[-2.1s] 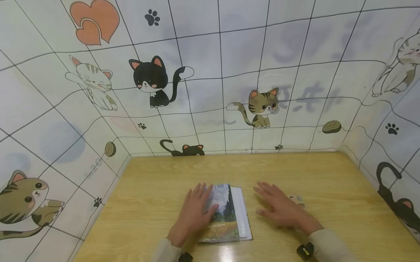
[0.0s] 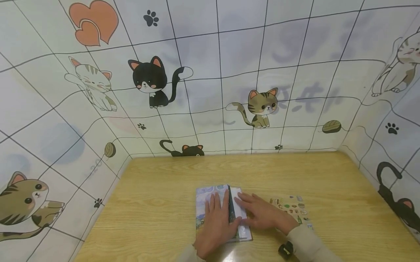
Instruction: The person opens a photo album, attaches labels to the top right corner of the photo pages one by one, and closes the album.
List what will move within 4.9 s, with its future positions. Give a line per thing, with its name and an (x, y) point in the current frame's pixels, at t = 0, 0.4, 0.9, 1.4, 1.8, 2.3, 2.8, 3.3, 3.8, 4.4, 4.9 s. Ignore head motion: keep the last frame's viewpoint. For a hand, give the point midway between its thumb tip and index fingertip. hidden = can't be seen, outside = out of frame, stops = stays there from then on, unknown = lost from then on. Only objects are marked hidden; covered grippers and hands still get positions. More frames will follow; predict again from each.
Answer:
photo album: (223, 214) (223, 214) (225, 215) (224, 214) (224, 214) (224, 214) (223, 214) (222, 214) (220, 213) (216, 213) (211, 213)
left hand: (237, 204) (238, 204) (237, 203) (234, 199) (228, 195) (217, 189) (211, 188) (201, 187) (194, 186) (182, 186) (173, 189)

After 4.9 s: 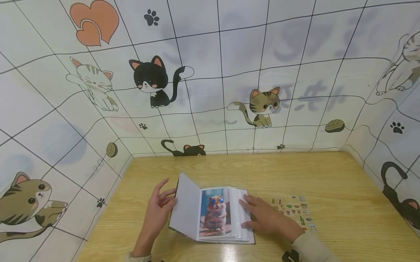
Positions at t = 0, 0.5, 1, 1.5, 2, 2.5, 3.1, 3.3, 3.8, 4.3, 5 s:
left hand: (174, 189) (168, 193) (163, 196) (162, 201) (163, 204) (163, 203) (164, 203) (167, 202) (195, 197) (226, 201) (272, 223)

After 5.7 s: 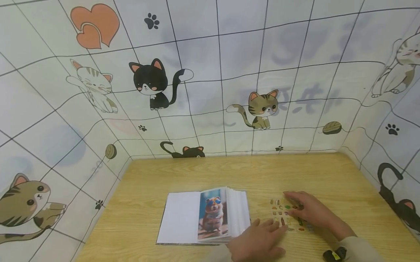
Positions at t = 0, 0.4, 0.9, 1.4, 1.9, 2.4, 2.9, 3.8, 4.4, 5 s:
clear sticker sheet: (290, 215) (290, 215) (290, 214) (290, 214) (290, 216) (288, 216) (283, 217) (278, 220) (277, 223) (275, 224)
left hand: (290, 240) (289, 242) (289, 243) (290, 243) (286, 230) (268, 205) (266, 200) (262, 199) stops
right hand: (288, 203) (288, 203) (288, 200) (286, 195) (288, 196) (287, 194) (282, 194) (277, 197) (267, 203) (266, 205)

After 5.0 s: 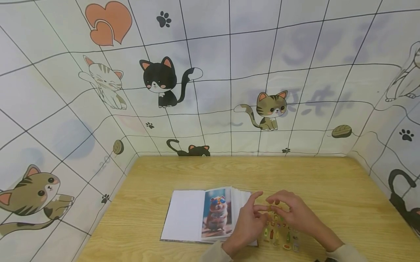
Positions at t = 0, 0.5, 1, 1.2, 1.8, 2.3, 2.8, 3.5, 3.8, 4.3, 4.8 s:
clear sticker sheet: (281, 226) (284, 226) (288, 230) (287, 230) (287, 231) (288, 231) (289, 232) (287, 221) stops
small yellow sticker: hidden hidden hidden hidden (273, 211) (272, 209) (273, 208) (277, 203) (276, 202) (273, 201) (268, 202)
left hand: (268, 203) (269, 203) (268, 204) (267, 204) (267, 206) (267, 208) (267, 210) (267, 206) (261, 202) (245, 203) (233, 209)
right hand: (271, 207) (272, 207) (272, 208) (273, 209) (273, 208) (274, 208) (277, 208) (281, 203) (280, 200) (277, 200) (273, 201)

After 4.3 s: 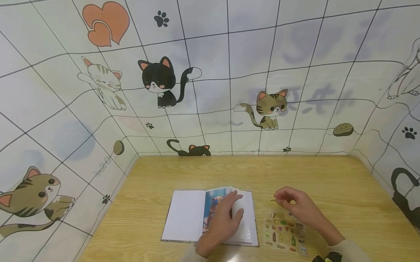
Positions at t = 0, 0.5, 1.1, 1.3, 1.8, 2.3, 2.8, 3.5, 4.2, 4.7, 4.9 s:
small yellow sticker: (274, 201) (269, 201) (259, 201) (254, 200) (237, 195) (229, 192) stops
left hand: (245, 203) (234, 209) (234, 215) stops
right hand: (278, 200) (274, 200) (263, 200) (258, 200) (241, 194) (233, 190) stops

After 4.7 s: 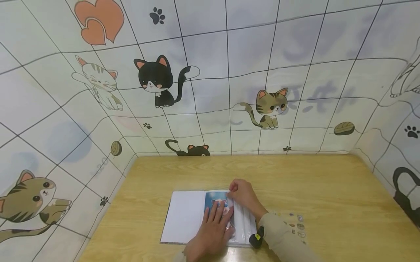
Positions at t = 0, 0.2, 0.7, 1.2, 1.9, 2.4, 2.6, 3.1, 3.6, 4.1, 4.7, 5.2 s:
right hand: (231, 193) (232, 193) (232, 194) (232, 193) (236, 192) (238, 194) (238, 198) (239, 203) stops

